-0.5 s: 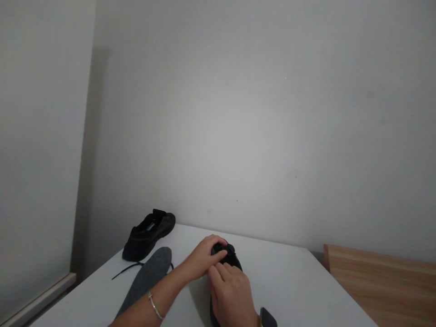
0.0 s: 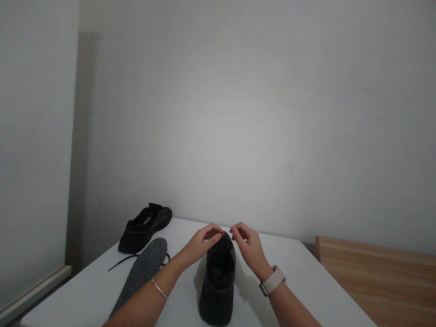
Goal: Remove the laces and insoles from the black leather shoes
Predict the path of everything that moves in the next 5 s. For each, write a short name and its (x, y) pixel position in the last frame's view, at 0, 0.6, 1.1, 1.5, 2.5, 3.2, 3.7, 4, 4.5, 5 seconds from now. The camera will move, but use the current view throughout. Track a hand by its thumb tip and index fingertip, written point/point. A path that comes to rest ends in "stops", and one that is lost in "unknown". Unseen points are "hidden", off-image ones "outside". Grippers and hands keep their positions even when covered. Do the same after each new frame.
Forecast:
black shoelace: (225, 239) (223, 247) (225, 246) (225, 245) (224, 248) (223, 247) stops
left hand: (222, 240)/(225, 237) (221, 254)/(223, 247) (222, 251)/(225, 246) (223, 249)/(224, 248) (223, 251)/(222, 249) (204, 227)/(216, 237) (218, 245)/(216, 245) (219, 243)/(216, 244) (216, 241)/(213, 243) (214, 233)/(212, 237)
right hand: (232, 232)/(230, 239) (227, 247)/(223, 243) (233, 236)/(232, 238) (226, 251)/(224, 244) (228, 251)/(227, 249) (239, 238)/(238, 242) (231, 246)/(232, 248) (232, 245)/(233, 247) (233, 243)/(236, 247) (241, 238)/(240, 238)

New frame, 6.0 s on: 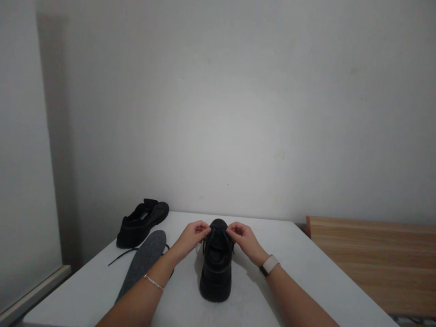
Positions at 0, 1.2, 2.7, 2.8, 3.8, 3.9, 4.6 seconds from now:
black shoelace: (218, 231) (218, 228) (227, 233) (225, 231) (226, 228) (228, 226) (225, 221)
left hand: (213, 229)/(210, 233) (200, 217)/(198, 219) (211, 228)/(210, 229) (212, 228)/(212, 227) (210, 225)/(208, 225) (209, 226)/(207, 221) (196, 216)/(193, 211)
right hand: (226, 230)/(227, 233) (235, 222)/(236, 226) (227, 227)/(228, 230) (227, 228)/(228, 230) (232, 224)/(233, 223) (238, 221)/(238, 219) (260, 211)/(263, 216)

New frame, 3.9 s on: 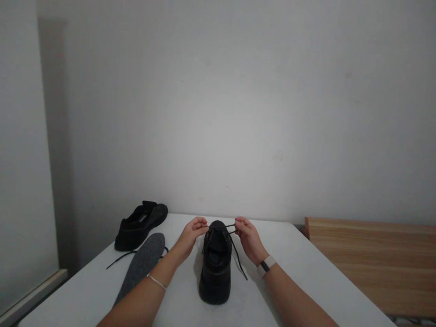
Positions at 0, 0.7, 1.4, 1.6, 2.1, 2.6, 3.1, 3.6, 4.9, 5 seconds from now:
black shoelace: (226, 228) (224, 223) (221, 227) (225, 226) (229, 246) (217, 229) (217, 229) (218, 231) (233, 208) (229, 212)
left hand: (208, 227)/(205, 223) (195, 218)/(192, 213) (191, 220)/(188, 221) (193, 218)/(185, 229) (201, 222)/(199, 237) (209, 228)/(211, 229) (210, 229)/(211, 231) (211, 226)/(207, 234) (195, 187)/(197, 186) (201, 181)/(204, 178)
right hand: (236, 223)/(237, 220) (258, 213)/(261, 217) (261, 216)/(261, 212) (263, 217)/(262, 212) (238, 222)/(234, 226) (225, 230)/(221, 230) (224, 227)/(222, 230) (226, 225)/(227, 231) (273, 191)/(273, 193) (265, 183)/(265, 185)

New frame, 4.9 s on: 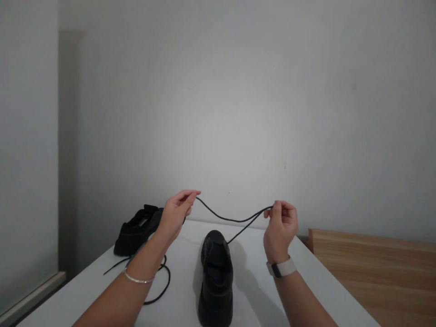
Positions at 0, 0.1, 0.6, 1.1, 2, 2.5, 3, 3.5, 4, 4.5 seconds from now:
black shoelace: (237, 221) (234, 226) (208, 220) (216, 225) (155, 264) (146, 267) stops
left hand: (198, 195)/(200, 194) (205, 190)/(208, 187) (214, 187)/(217, 184) (210, 192)/(208, 198) (166, 243)/(162, 245) (219, 273)/(226, 243) (223, 236)/(217, 244) (219, 229)/(219, 234) (216, 229)/(220, 231) (215, 229)/(218, 233)
right hand: (278, 203)/(277, 204) (270, 195)/(270, 196) (233, 175)/(232, 177) (242, 175)/(243, 177) (218, 233)/(216, 235) (229, 258)/(221, 245) (234, 249)/(234, 245) (221, 260)/(219, 257) unknown

